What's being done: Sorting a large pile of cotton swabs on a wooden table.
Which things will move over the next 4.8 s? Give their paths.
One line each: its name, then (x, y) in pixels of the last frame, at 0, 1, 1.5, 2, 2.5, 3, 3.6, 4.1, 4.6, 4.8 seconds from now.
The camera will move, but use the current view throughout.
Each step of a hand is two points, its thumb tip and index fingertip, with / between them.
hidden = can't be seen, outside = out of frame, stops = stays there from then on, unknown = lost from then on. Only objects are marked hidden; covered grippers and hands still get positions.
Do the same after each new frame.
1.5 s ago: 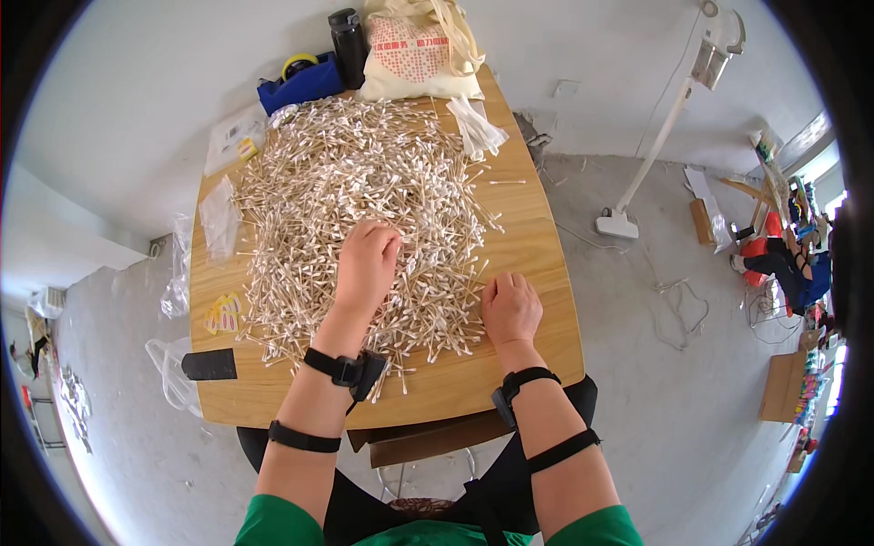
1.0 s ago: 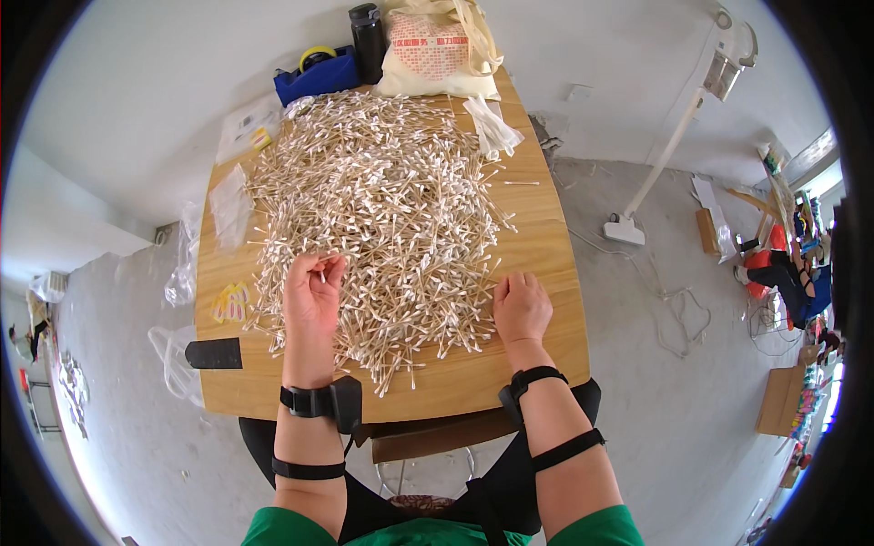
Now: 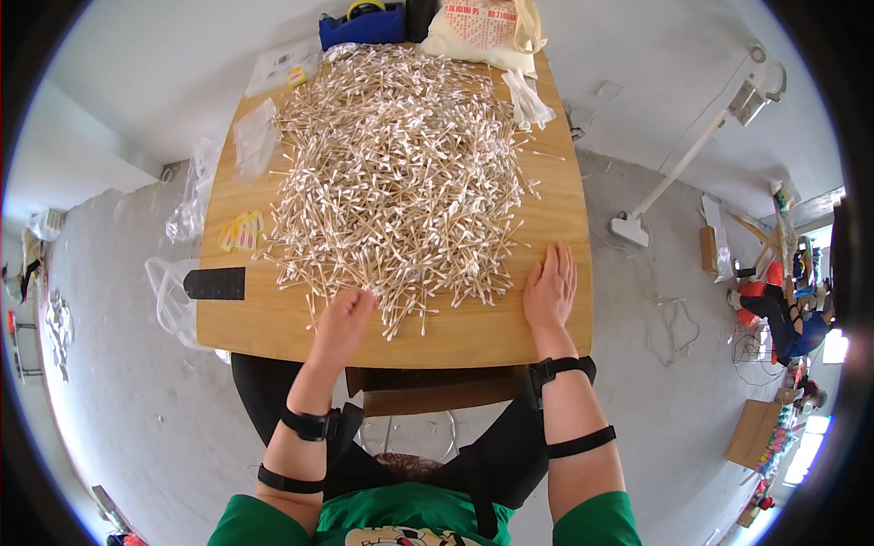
left hand: (367, 294)/(372, 305) (454, 303)/(444, 299) (421, 246)/(412, 251) (411, 230)/(399, 225) (424, 265)/(431, 252) (351, 259)/(348, 247) (335, 313)/(324, 319) (412, 323)/(391, 316) (393, 291)/(385, 292) (381, 270)/(372, 272)

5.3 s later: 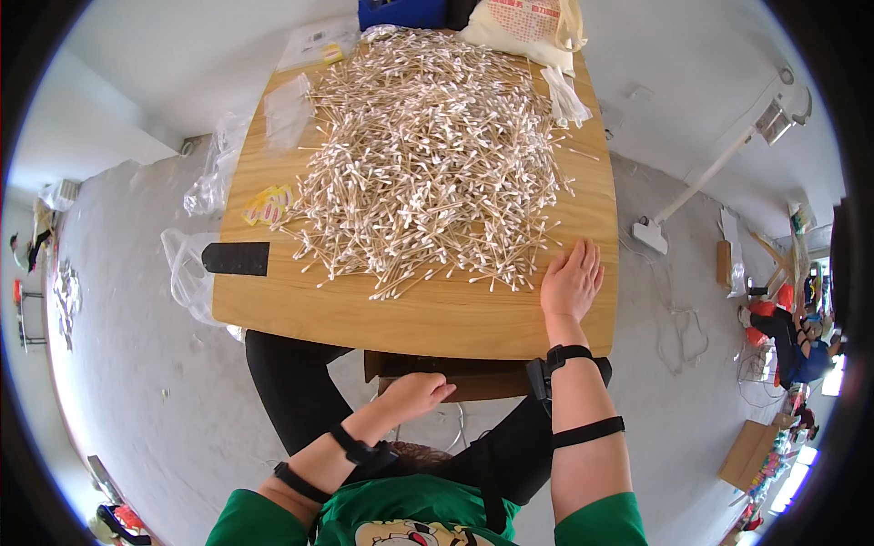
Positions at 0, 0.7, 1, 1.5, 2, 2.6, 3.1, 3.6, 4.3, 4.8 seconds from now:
handful of cotton swabs: hidden hidden hidden (430, 113) (349, 137) hidden hidden hidden hidden hidden
left hand: (450, 389)/(438, 390) (431, 277)/(435, 251) (438, 221)/(441, 189) (423, 146)/(415, 134) (365, 158)/(353, 140) (312, 217)/(310, 199) (423, 279)/(440, 258) (419, 240)/(423, 221) (366, 241)/(360, 234) (367, 242)/(357, 225)

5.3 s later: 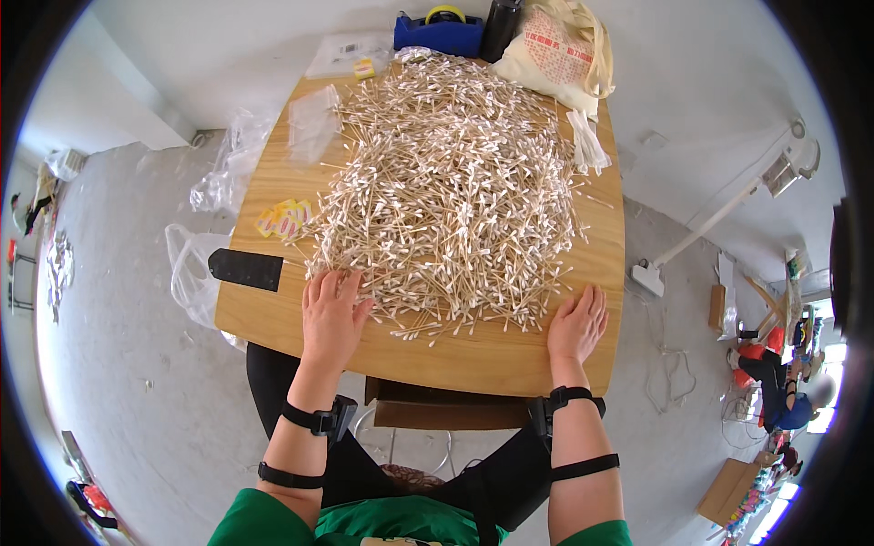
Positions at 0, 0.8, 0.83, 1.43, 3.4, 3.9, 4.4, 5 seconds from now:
left hand: (370, 302)/(359, 274) (437, 312)/(432, 280) (433, 314)/(429, 285) (425, 268)/(414, 233) (431, 296)/(425, 267) (382, 295)/(382, 287) (344, 218)/(337, 220) (333, 252)/(326, 240)

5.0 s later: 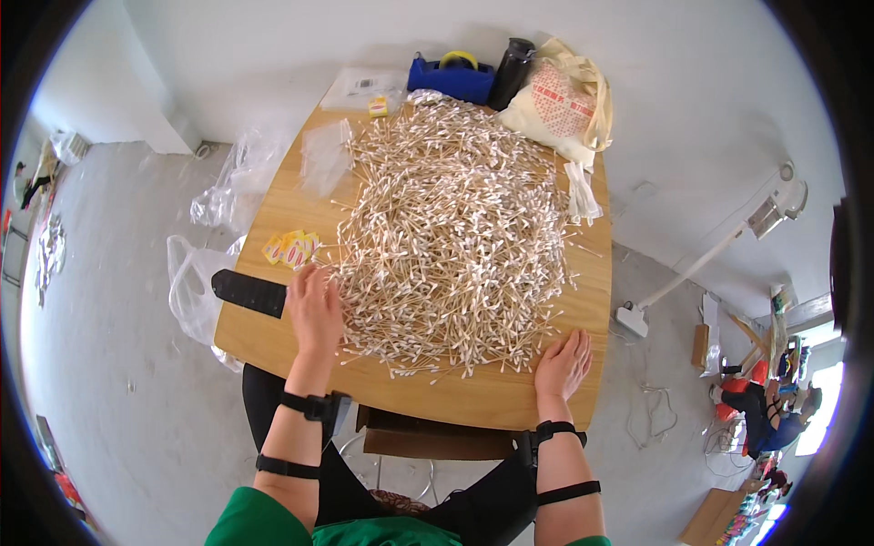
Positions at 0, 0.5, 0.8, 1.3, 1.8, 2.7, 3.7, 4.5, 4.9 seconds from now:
handful of cotton swabs: hidden hidden hidden (500, 220) (491, 198) (545, 248) hidden hidden hidden
left hand: (337, 285)/(331, 273) (295, 278)/(283, 266) stops
right hand: (561, 343)/(580, 331) (561, 327)/(585, 311) (515, 249)/(550, 206) (490, 247)/(511, 195) (515, 229)/(527, 189) (539, 256)/(556, 240) (555, 271)/(560, 258) (422, 319)/(421, 292) (472, 334)/(467, 326)

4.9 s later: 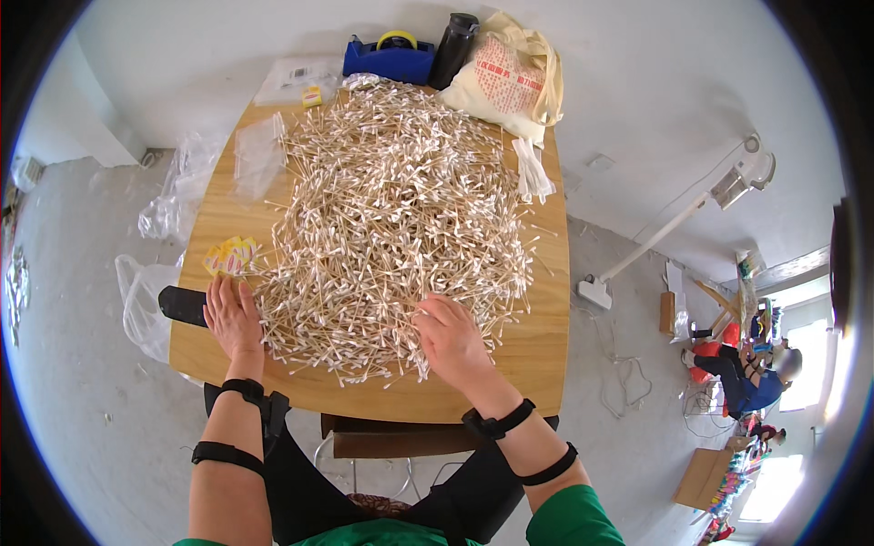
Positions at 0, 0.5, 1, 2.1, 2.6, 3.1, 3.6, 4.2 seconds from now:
single cotton swab: hidden hidden hidden hidden (449, 326) (382, 438) hidden hidden
right hand: (424, 329)/(418, 321) (474, 321)/(472, 317) (449, 325)/(451, 313) (462, 336)/(466, 332) (450, 333)/(454, 332) (396, 445)/(396, 440) (427, 358)/(431, 349) (463, 319)/(469, 317)

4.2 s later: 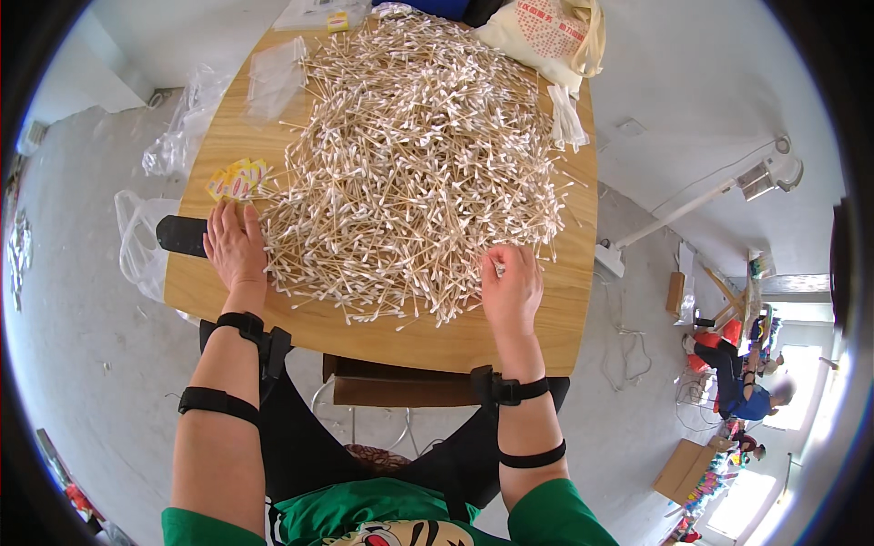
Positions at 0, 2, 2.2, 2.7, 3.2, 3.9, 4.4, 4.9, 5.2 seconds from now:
right hand: (484, 260)/(491, 258) (418, 235)/(424, 234) (428, 237)/(435, 238) (424, 330)/(430, 331) (421, 348)/(427, 347) (441, 291)/(446, 293) (437, 334)/(444, 338) (409, 361)/(422, 322) (389, 360)/(409, 311)

